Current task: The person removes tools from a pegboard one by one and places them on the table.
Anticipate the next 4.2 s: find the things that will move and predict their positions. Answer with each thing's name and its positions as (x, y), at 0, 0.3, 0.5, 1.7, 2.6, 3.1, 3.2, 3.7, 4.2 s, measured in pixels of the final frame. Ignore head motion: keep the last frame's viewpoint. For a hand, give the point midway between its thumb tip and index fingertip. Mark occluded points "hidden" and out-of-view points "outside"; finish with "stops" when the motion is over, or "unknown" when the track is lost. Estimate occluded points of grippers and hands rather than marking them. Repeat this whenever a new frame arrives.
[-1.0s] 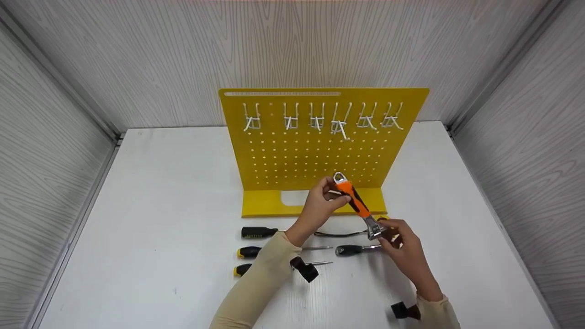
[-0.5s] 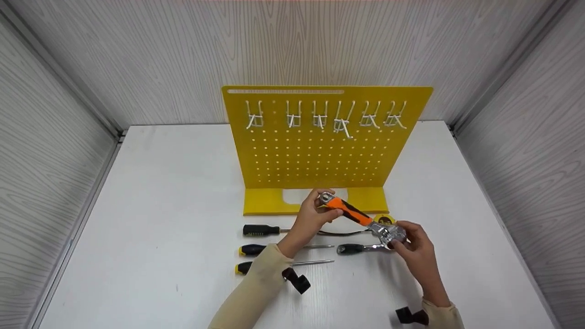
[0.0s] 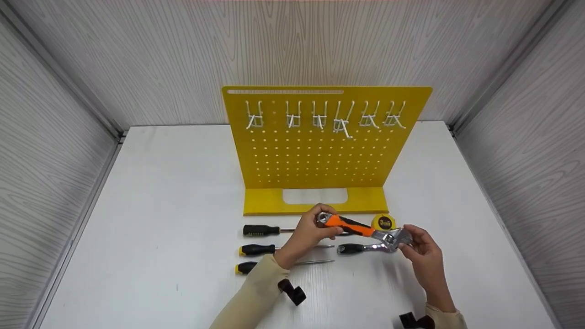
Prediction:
orange-handled adjustable wrench: (364, 230) (368, 237) (371, 244) (379, 263) (377, 266) stops
left hand: (337, 218) (341, 229) (345, 238) (353, 260) (350, 264) stops
right hand: (396, 230) (401, 233) (404, 236) (408, 250) (407, 254) stops

